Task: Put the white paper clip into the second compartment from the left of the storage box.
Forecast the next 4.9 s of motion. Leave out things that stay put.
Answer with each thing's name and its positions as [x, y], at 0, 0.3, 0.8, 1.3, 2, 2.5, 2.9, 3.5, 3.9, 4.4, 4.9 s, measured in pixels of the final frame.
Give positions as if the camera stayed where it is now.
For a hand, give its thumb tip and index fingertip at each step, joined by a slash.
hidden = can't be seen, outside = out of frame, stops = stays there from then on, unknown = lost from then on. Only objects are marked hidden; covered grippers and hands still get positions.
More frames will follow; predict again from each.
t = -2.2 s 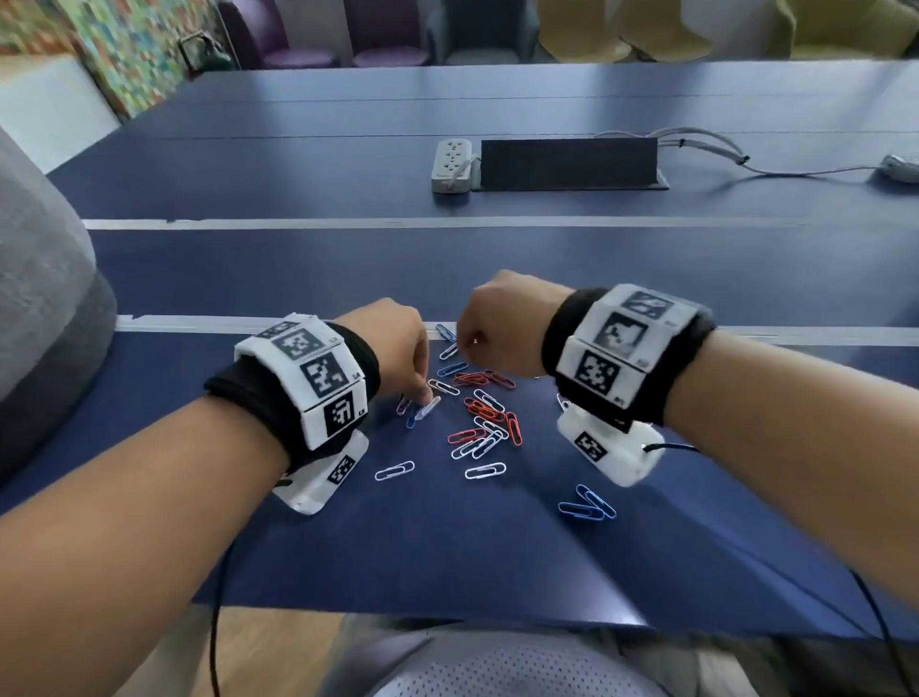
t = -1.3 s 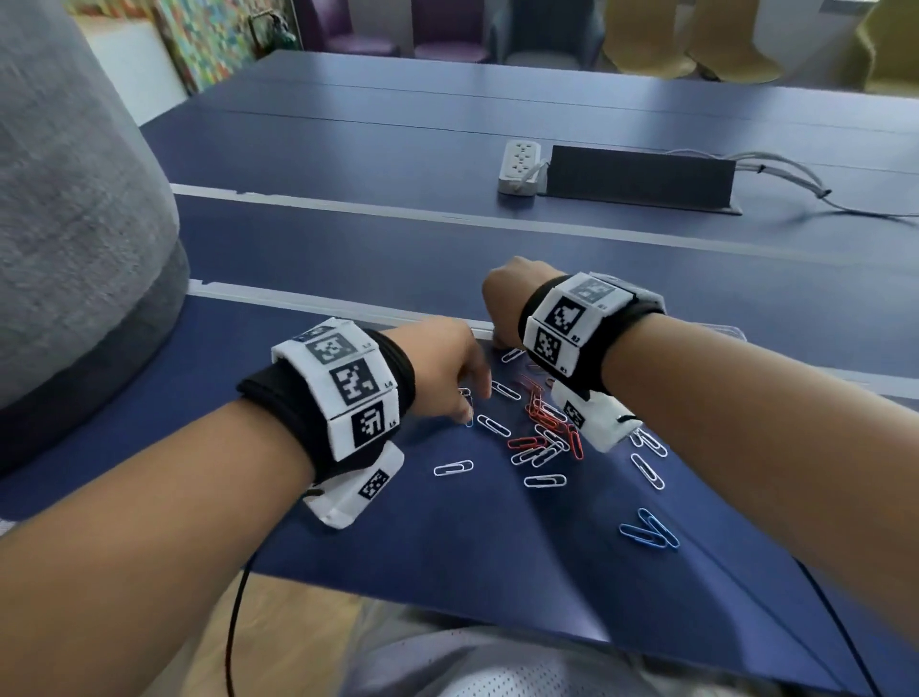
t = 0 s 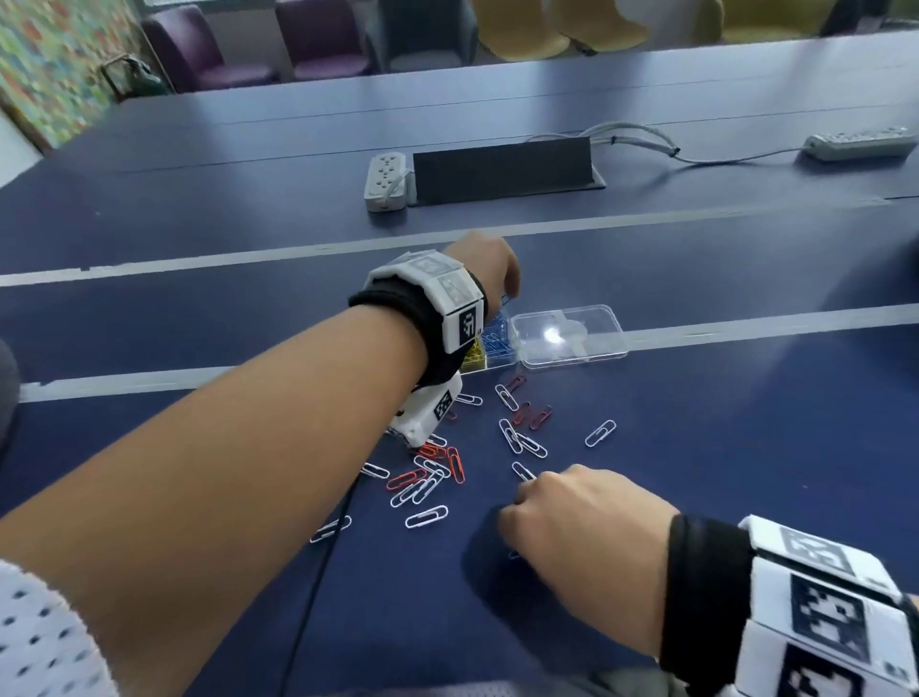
blue paper clip: hidden hidden [519, 546] [539, 509] [474, 306] hidden hidden hidden hidden hidden hidden
blue paper clip: hidden hidden hidden [548, 505] [476, 306] hidden hidden hidden hidden hidden hidden
left hand: [486, 300]/[515, 295] [492, 305]/[517, 285] [486, 298]/[503, 300] [469, 344]/[481, 344] [369, 452]/[383, 405] [356, 439]/[386, 404] [348, 437]/[373, 419] [348, 419]/[392, 422] [377, 442]/[397, 410] [366, 408]/[388, 404] [388, 410]/[391, 408]
right hand: [543, 525]/[526, 534] [548, 515]/[536, 525] [549, 519]/[534, 520] [558, 508]/[539, 502] [459, 288]/[452, 290] [480, 297]/[471, 304] [479, 284]/[450, 299] [502, 361]/[485, 375] [522, 378]/[508, 391] [524, 384]/[501, 374] [461, 395]/[457, 387]

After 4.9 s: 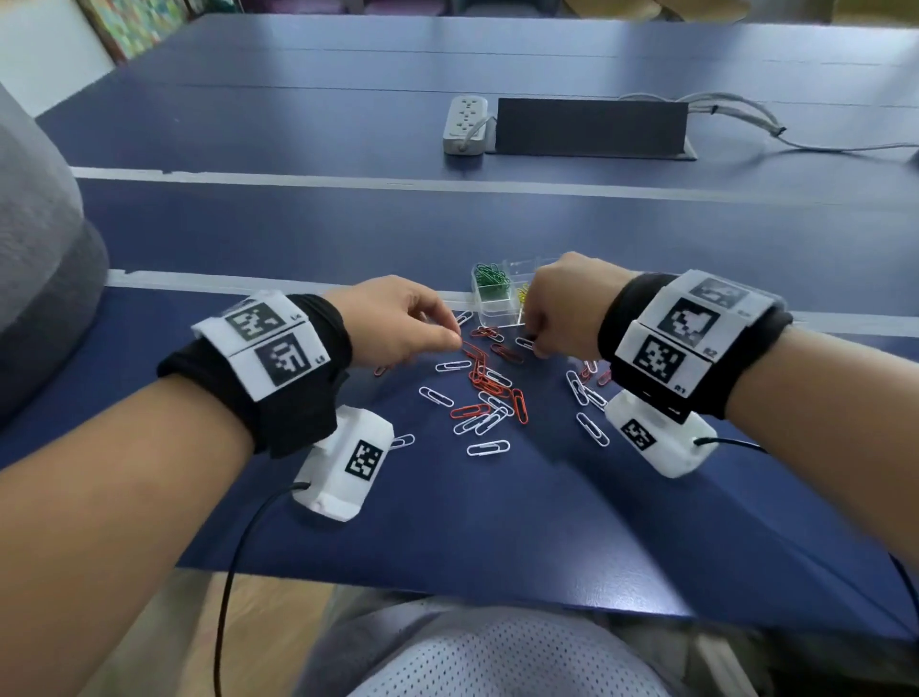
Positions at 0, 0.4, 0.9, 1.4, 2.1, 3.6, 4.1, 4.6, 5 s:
white paper clip: [595, 400] [595, 400] [595, 400] [595, 400] [584, 379] hidden hidden hidden hidden
left hand: [459, 342]/[462, 341] [456, 365]/[448, 371] [445, 356]/[463, 363] [441, 353]/[451, 374] [444, 399]/[436, 398] [601, 431]/[601, 427] [520, 316]/[528, 319] [479, 270]/[494, 284] [484, 266]/[508, 258]
right hand: [530, 340]/[524, 334] [528, 348]/[522, 351] [557, 393]/[558, 389] [597, 356]/[564, 366] [575, 395]/[562, 394] [669, 399]/[644, 402] [544, 273]/[521, 289] [497, 266]/[490, 268] [505, 251]/[489, 264]

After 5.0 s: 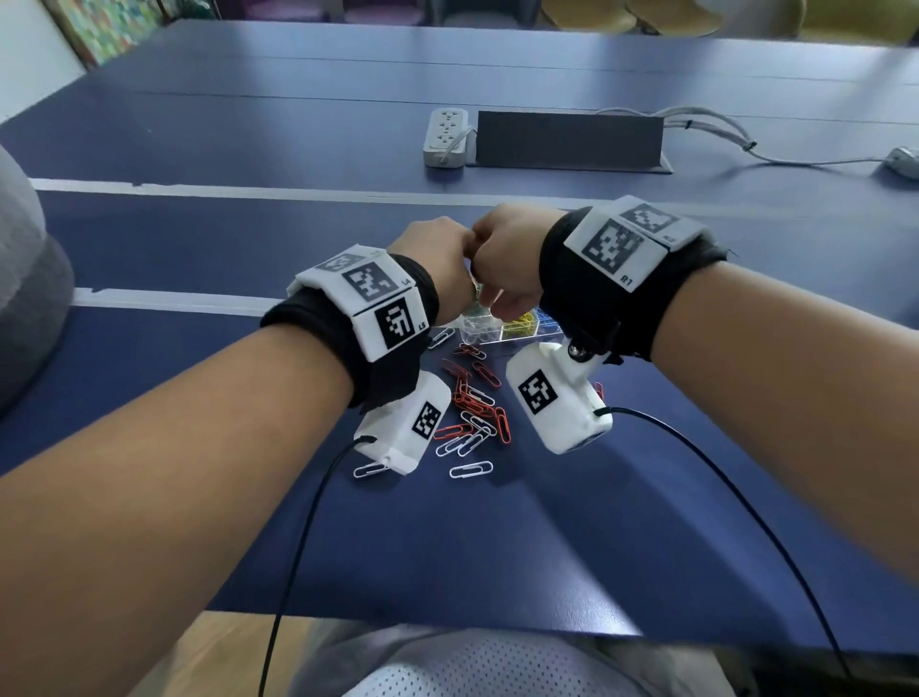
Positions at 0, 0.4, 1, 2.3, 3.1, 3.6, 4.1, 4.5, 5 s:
left hand: [464, 283]/[488, 274] [464, 290]/[481, 284] [456, 308]/[481, 308] [438, 344]/[456, 339] [449, 414]/[448, 404] [447, 414]/[449, 396] [455, 376]/[449, 386] [446, 385]/[451, 401] [477, 410]/[489, 406]
right hand: [484, 269]/[469, 281] [545, 285]/[532, 303] [546, 351]/[540, 345] [502, 366]/[491, 365] [481, 368]/[490, 363] [489, 379]/[479, 381] [521, 361]/[514, 373] [517, 406]/[501, 395] [478, 369]/[465, 378]

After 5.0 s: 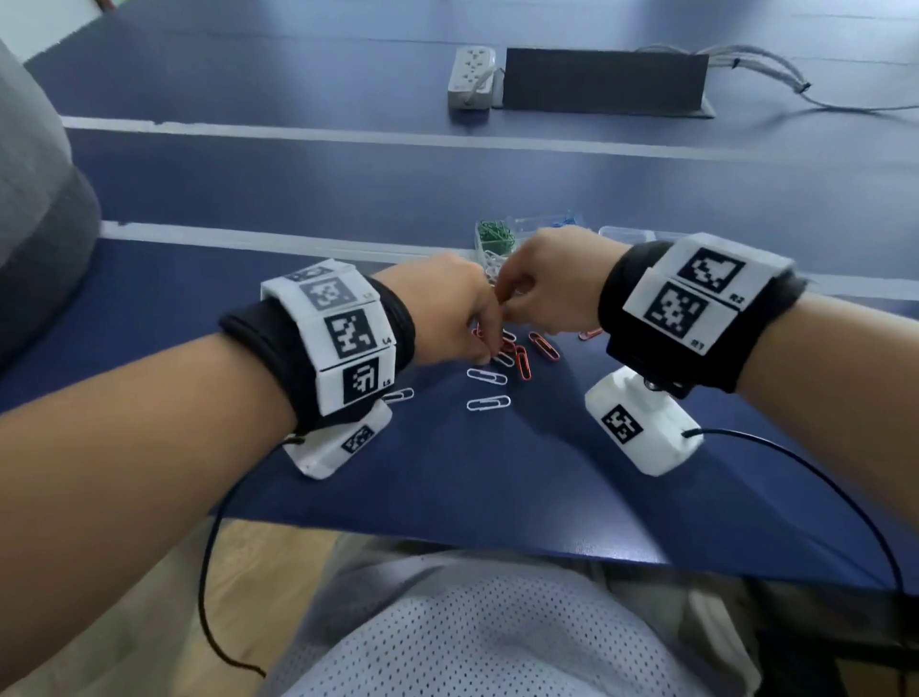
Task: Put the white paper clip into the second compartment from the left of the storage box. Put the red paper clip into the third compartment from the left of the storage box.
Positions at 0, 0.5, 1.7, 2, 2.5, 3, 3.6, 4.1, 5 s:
white paper clip: [398, 395] [398, 395] [398, 395] [406, 394] [400, 362] hidden hidden hidden hidden
white paper clip: [488, 404] [488, 404] [488, 404] [478, 404] [476, 387] hidden hidden hidden hidden
white paper clip: [487, 377] [487, 377] [480, 349] [486, 370] hidden hidden hidden hidden hidden
left hand: [498, 346]/[510, 344] [470, 353]/[465, 353] [398, 334]/[425, 326] [421, 406]/[407, 380] [395, 366]/[419, 371] [450, 261]/[477, 262] [508, 232]/[530, 221] [499, 259]/[502, 237] [496, 213]/[524, 206]
right hand: [500, 306]/[487, 315] [511, 318]/[516, 320] [478, 359]/[459, 373] [469, 368]/[467, 377] [479, 375]/[462, 372] [501, 232]/[487, 234] [529, 226]/[498, 208] [524, 258]/[497, 233] [536, 217]/[506, 218]

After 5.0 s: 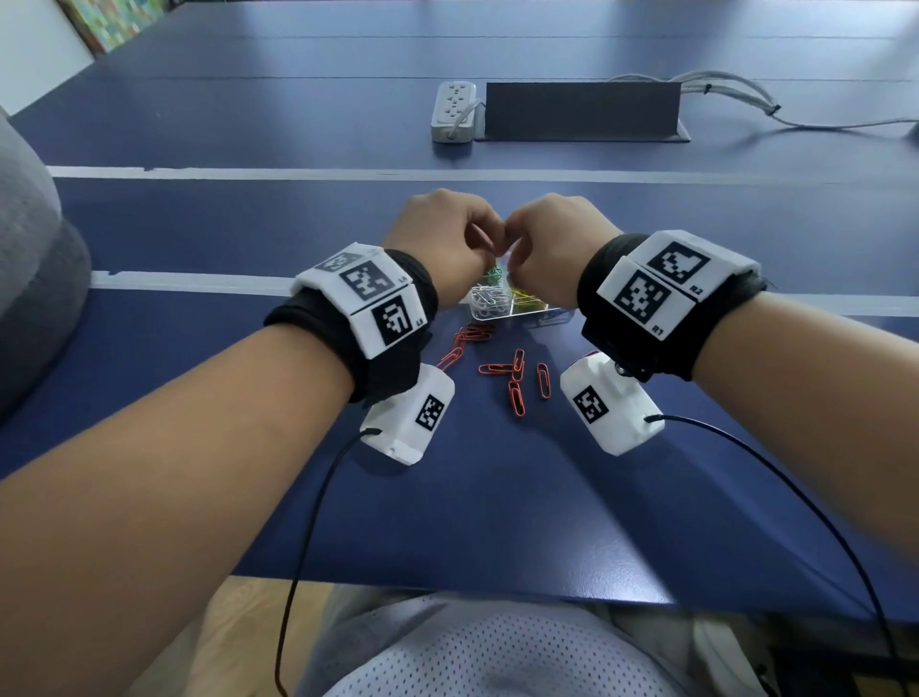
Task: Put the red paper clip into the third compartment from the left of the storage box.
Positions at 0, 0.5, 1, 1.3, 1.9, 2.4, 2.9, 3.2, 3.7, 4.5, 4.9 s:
red paper clip: [451, 358] [451, 358] [451, 358] [451, 358] [469, 372] hidden hidden hidden hidden hidden hidden
left hand: [480, 252]/[507, 244] [406, 296]/[413, 296] [393, 361]/[400, 344] [406, 335]/[423, 335] [476, 364]/[463, 349] [463, 361]/[452, 356] [484, 343]/[472, 351] [497, 379]/[495, 360] [505, 322]/[471, 349] [530, 342]/[528, 339] [521, 356]/[528, 353]
right hand: [520, 254]/[491, 255] [487, 269]/[471, 280] [474, 326]/[465, 336] [465, 331]/[476, 347] [503, 315]/[499, 336] [509, 321]/[502, 335] [488, 331]/[501, 336] [538, 320]/[500, 331] [574, 330]/[587, 338] [567, 364]/[549, 369] [600, 339]/[581, 354]

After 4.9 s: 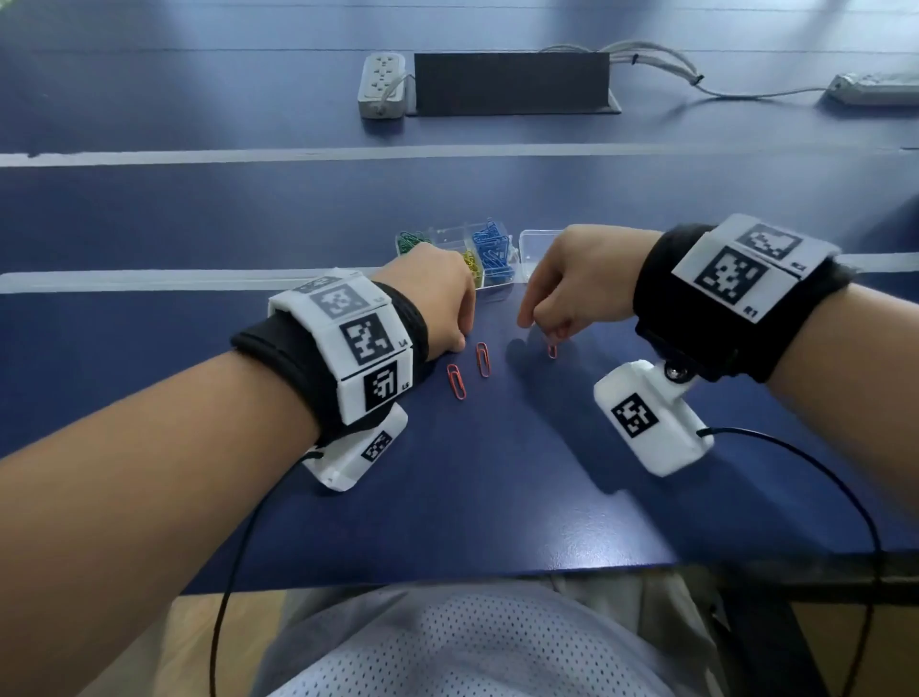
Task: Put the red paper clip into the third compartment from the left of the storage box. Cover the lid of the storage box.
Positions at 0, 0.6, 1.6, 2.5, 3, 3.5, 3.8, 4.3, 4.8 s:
red paper clip: [457, 381] [457, 381] [457, 381] [457, 381] [461, 389] [456, 391] [466, 385] [462, 305] [458, 234]
red paper clip: [482, 359] [482, 359] [482, 359] [487, 365] [493, 368] [472, 378] [471, 384] [464, 306] [458, 235]
red paper clip: [551, 349] [551, 349] [551, 349] [551, 349] [560, 344] [514, 302] [489, 278] [447, 240] hidden
red paper clip: [530, 333] [530, 333] [530, 333] [547, 326] hidden hidden hidden [455, 242] hidden
red paper clip: hidden hidden [536, 299] hidden hidden hidden hidden [448, 240] hidden
left hand: [462, 337]/[469, 333] [440, 323]/[457, 329] [461, 212]/[485, 198] [477, 356]/[476, 356] [486, 362]/[482, 361] [465, 368]/[499, 367] [455, 384]/[489, 371] [454, 373]/[449, 380] [464, 219]/[467, 225]
right hand: [538, 313]/[522, 330] [457, 215]/[436, 219] [541, 233]/[514, 249] [543, 312]/[519, 322] [550, 352]/[529, 358] [554, 348]/[536, 354] [524, 285]/[503, 291] [441, 220]/[426, 220] [524, 203]/[510, 217]

